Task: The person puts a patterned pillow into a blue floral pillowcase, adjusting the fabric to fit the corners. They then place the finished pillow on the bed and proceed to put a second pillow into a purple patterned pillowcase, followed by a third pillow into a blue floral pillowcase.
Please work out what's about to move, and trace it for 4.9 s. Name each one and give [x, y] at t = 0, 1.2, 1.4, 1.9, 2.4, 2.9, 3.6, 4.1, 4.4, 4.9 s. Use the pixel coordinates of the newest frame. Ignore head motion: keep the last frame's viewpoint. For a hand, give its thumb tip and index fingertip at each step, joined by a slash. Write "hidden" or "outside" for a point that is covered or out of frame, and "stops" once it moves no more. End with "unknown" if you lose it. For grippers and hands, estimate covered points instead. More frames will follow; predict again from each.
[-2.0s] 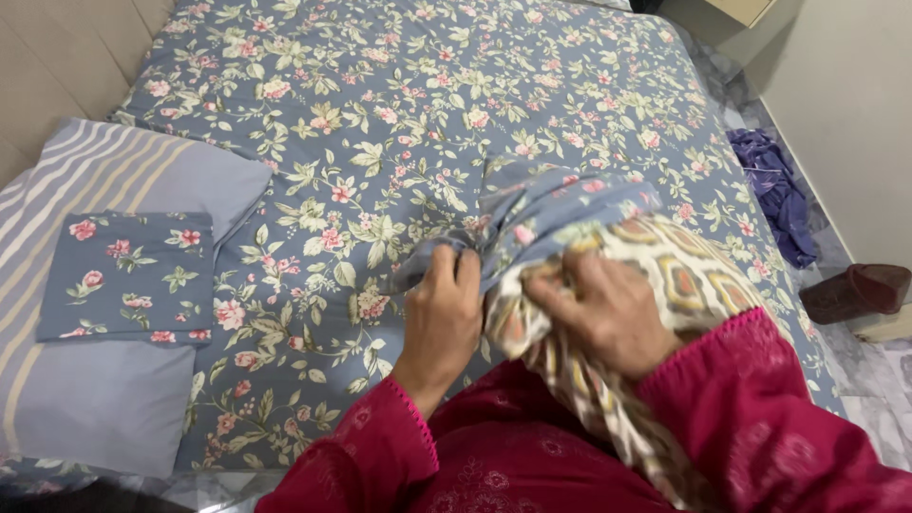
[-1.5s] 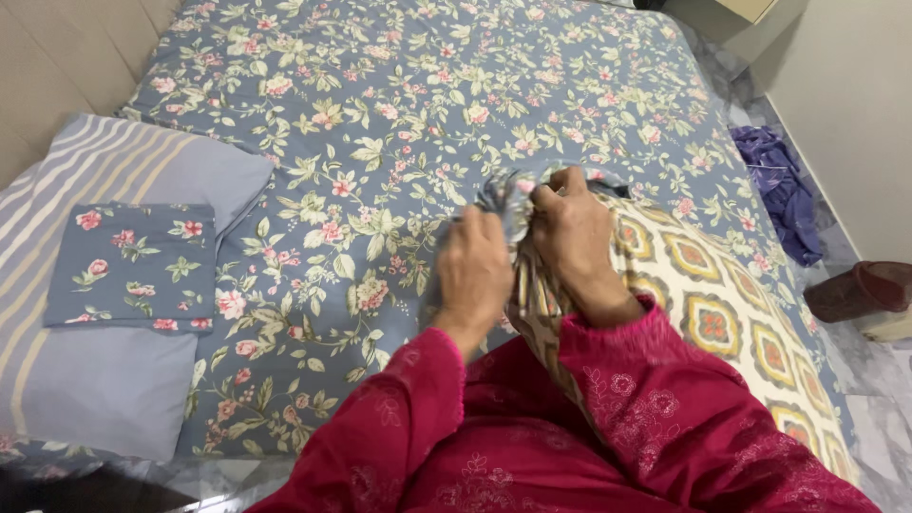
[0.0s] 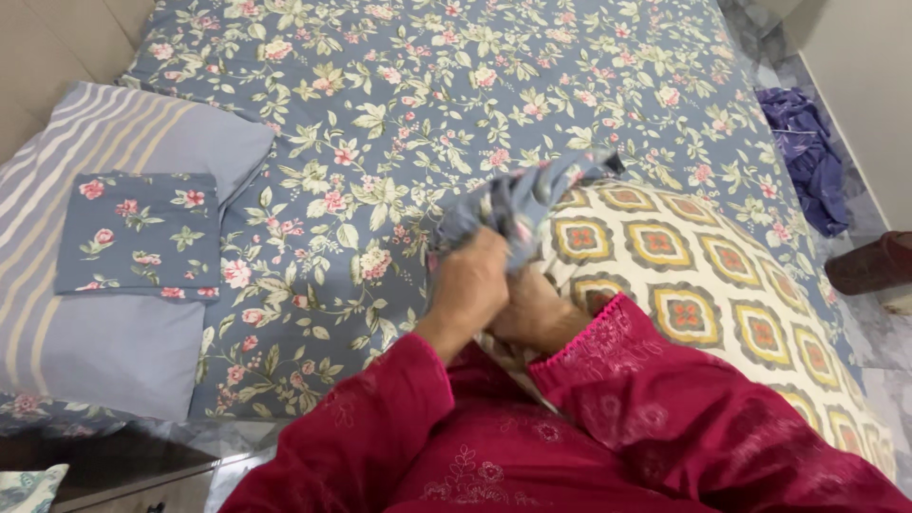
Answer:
cream and yellow patterned pillow: [691, 306] [657, 337] [636, 330] [609, 306] [637, 323] [632, 339] [630, 342] [632, 360] [640, 357] [646, 369]
blue floral pillowcase: [520, 202] [532, 246] [524, 240] [498, 227] [547, 175] [540, 194] [505, 256] [542, 259] [540, 239] [553, 241]
left hand: [497, 258]/[502, 252] [575, 346]/[573, 331] [548, 356]/[525, 314] [557, 287]/[553, 279] [534, 247]/[543, 241] [517, 232]/[501, 206] [532, 327]/[518, 315] [552, 259]/[550, 253] [590, 247]/[597, 234] [508, 294]/[513, 282]
right hand: [486, 320]/[485, 308] [567, 277]/[561, 255] [574, 245]/[575, 233] [551, 181]/[550, 170] [641, 209]/[620, 199] [604, 242]/[589, 195] [548, 249]/[525, 218] [608, 284]/[593, 280] [615, 264]/[601, 230] [629, 253]/[614, 245]

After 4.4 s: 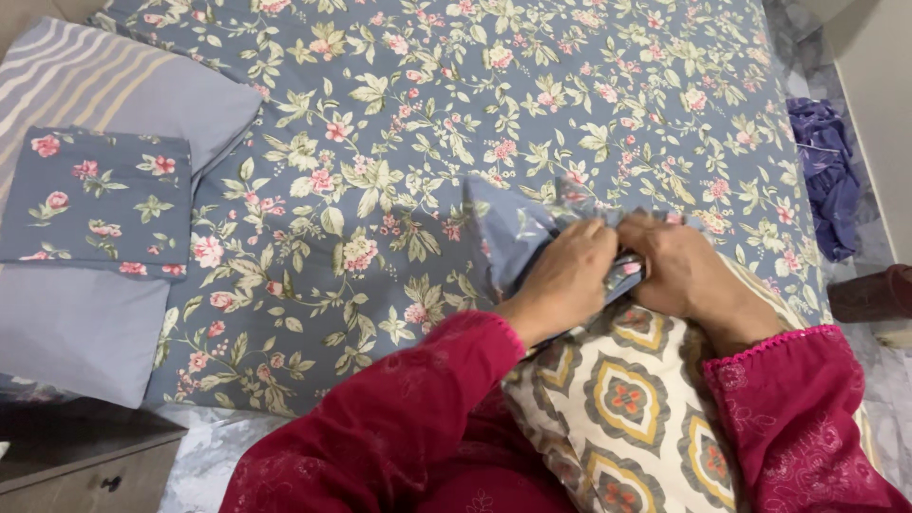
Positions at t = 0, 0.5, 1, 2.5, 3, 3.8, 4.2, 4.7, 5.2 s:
cream and yellow patterned pillow: [641, 392] [642, 394] [653, 404] [643, 413] [625, 383] [693, 301] [715, 318] [698, 391] [682, 383]
blue floral pillowcase: [549, 249] [561, 246] [548, 286] [549, 280] [568, 191] [550, 162] [554, 227] [526, 269] [469, 202]
left hand: [602, 265]/[612, 253] [505, 294]/[513, 282] [516, 379]/[516, 370] [499, 261]/[506, 249] [499, 158]/[498, 164] [478, 91]/[471, 92] [475, 123]/[468, 123] [427, 178]/[420, 153] [648, 139]/[579, 83]
right hand: [627, 286]/[617, 247] [643, 272]/[626, 260] [644, 271]/[616, 253] [588, 316]/[576, 306] [544, 276]/[533, 243] [517, 285]/[523, 262] [621, 415]/[593, 389] [691, 214]/[677, 231] [625, 252]/[733, 243]

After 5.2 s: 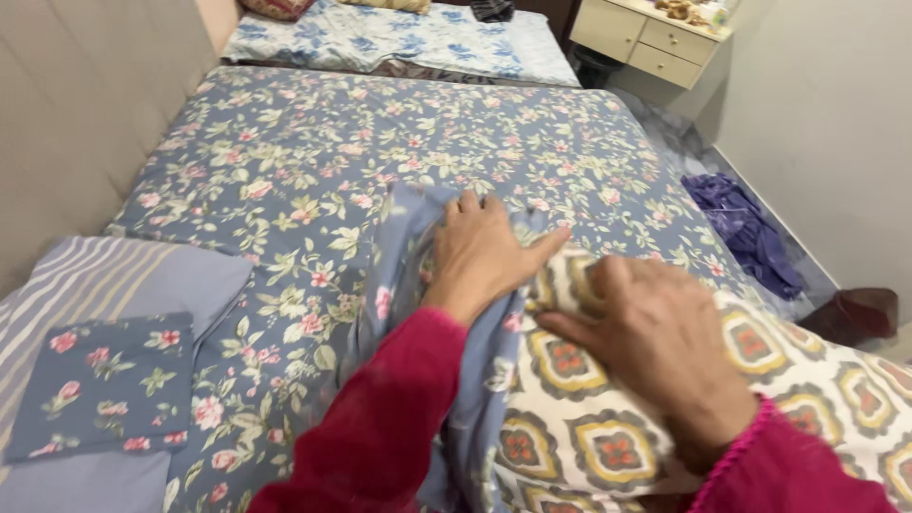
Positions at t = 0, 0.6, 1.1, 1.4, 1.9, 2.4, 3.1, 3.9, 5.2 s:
cream and yellow patterned pillow: [627, 420] [600, 395] [597, 434] [596, 447] [620, 441] [674, 490] [623, 430] [553, 339] [508, 451]
blue floral pillowcase: [435, 313] [435, 297] [406, 313] [447, 360] [469, 366] [482, 368] [472, 359] [300, 254] [430, 308]
left hand: [551, 241]/[494, 213] [527, 260]/[526, 240] [508, 270]/[508, 255] [567, 315]/[557, 290] [429, 276]/[416, 304] [359, 265]/[323, 291] [475, 420]/[458, 426] [513, 212]/[515, 206] [493, 371]/[499, 364]
right hand: [542, 323]/[610, 300] [545, 263]/[525, 210] [518, 332]/[497, 314] [521, 372]/[511, 353] [570, 323]/[560, 267] [734, 341]/[705, 315] [600, 340]/[585, 295] [535, 229]/[529, 221] [508, 419]/[507, 387]

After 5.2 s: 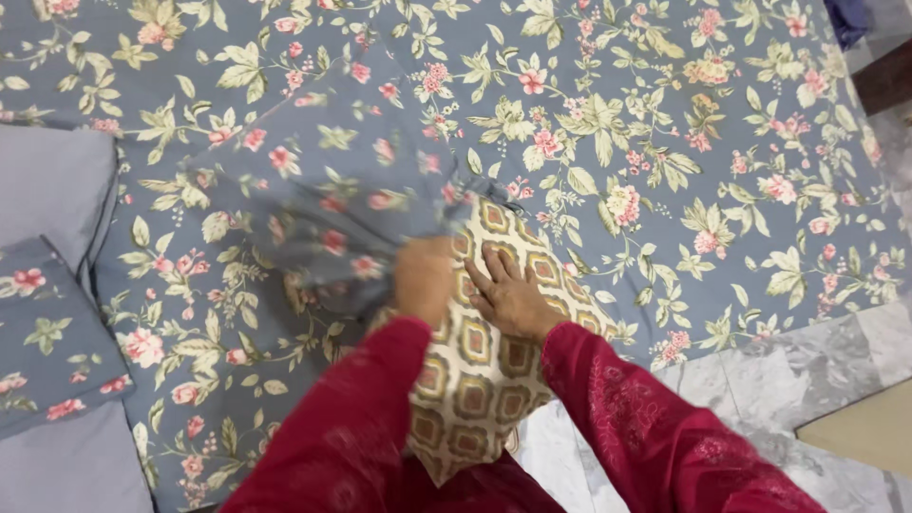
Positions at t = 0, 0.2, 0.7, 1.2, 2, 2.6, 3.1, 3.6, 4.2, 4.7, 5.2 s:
cream and yellow patterned pillow: [477, 349] [499, 370] [523, 314] [513, 330] [464, 319] [432, 356] [472, 382] [456, 384] [454, 319] outside [441, 38]
blue floral pillowcase: [342, 185] [367, 183] [399, 166] [425, 177] [362, 169] [337, 206] [363, 222] [372, 226] [372, 178] [495, 339] [496, 335]
left hand: [448, 258]/[456, 247] [506, 291]/[509, 280] [485, 251]/[478, 217] [460, 258]/[457, 221] [399, 276]/[408, 276] [347, 346]/[345, 322] [448, 359]/[452, 342] [340, 371]/[317, 374] [209, 300]/[264, 277] [66, 195]/[43, 187] [115, 203]/[127, 200]
right hand: [474, 307]/[471, 265] [494, 304]/[491, 274] [525, 203]/[524, 177] [576, 261]/[577, 253] [428, 308]/[436, 262] [397, 436]/[390, 409] [516, 283]/[516, 266] [549, 302]/[550, 303] [572, 226]/[551, 214] outside outside

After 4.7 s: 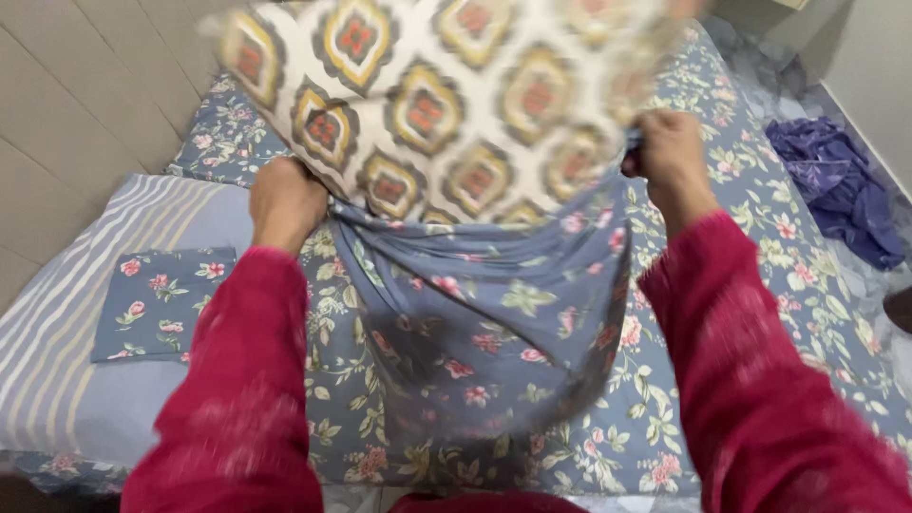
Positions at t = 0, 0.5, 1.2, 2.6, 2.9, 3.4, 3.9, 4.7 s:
cream and yellow patterned pillow: [456, 121] [481, 156] [496, 136] [478, 174] [518, 178] [523, 163] [528, 180] [500, 121]
blue floral pillowcase: [477, 313] [483, 329] [479, 258] [468, 303] [486, 302] [488, 291] [499, 305] [500, 286]
left hand: [317, 178]/[308, 176] [326, 190]/[328, 193] [339, 143]/[328, 129] [297, 133]/[296, 125] [381, 115]/[391, 96] [374, 47]/[358, 14] [465, 67]/[466, 63] [561, 240]/[552, 204]
right hand: [641, 118]/[626, 132] [634, 155]/[627, 155] [663, 135]/[661, 147] [665, 117]/[658, 109] [635, 134]/[634, 121] [655, 69]/[674, 93] [658, 92]/[679, 97] [589, 265]/[590, 229]

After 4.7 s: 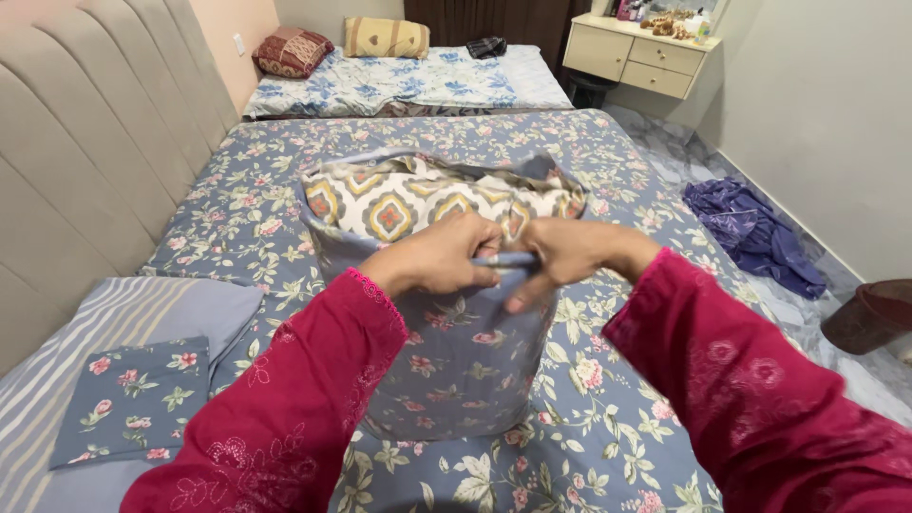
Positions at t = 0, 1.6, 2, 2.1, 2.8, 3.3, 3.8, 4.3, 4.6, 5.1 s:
cream and yellow patterned pillow: [428, 204] hidden [436, 437] [431, 434] [399, 416] [441, 396] [452, 395] [443, 413] [446, 422] [422, 413]
blue floral pillowcase: [449, 335] [574, 139] [524, 348] [518, 354] [477, 346] [481, 326] [484, 325] [473, 328] [473, 327] [479, 332]
left hand: [492, 287]/[481, 261] [398, 98]/[408, 91] [387, 389]/[388, 379] [379, 431]/[381, 420] [436, 448]/[439, 438] [437, 426]/[438, 411] [442, 404]/[440, 390] [386, 427]/[385, 434] [382, 411]/[383, 412] [434, 450]/[433, 449]
right hand: [516, 303]/[514, 277] [765, 135]/[753, 119] [551, 512]/[548, 508] outside [418, 444]/[407, 403] [435, 383]/[414, 359] [436, 383]/[416, 356] [451, 412]/[408, 402] [448, 412]/[417, 409] [451, 439]/[434, 427]

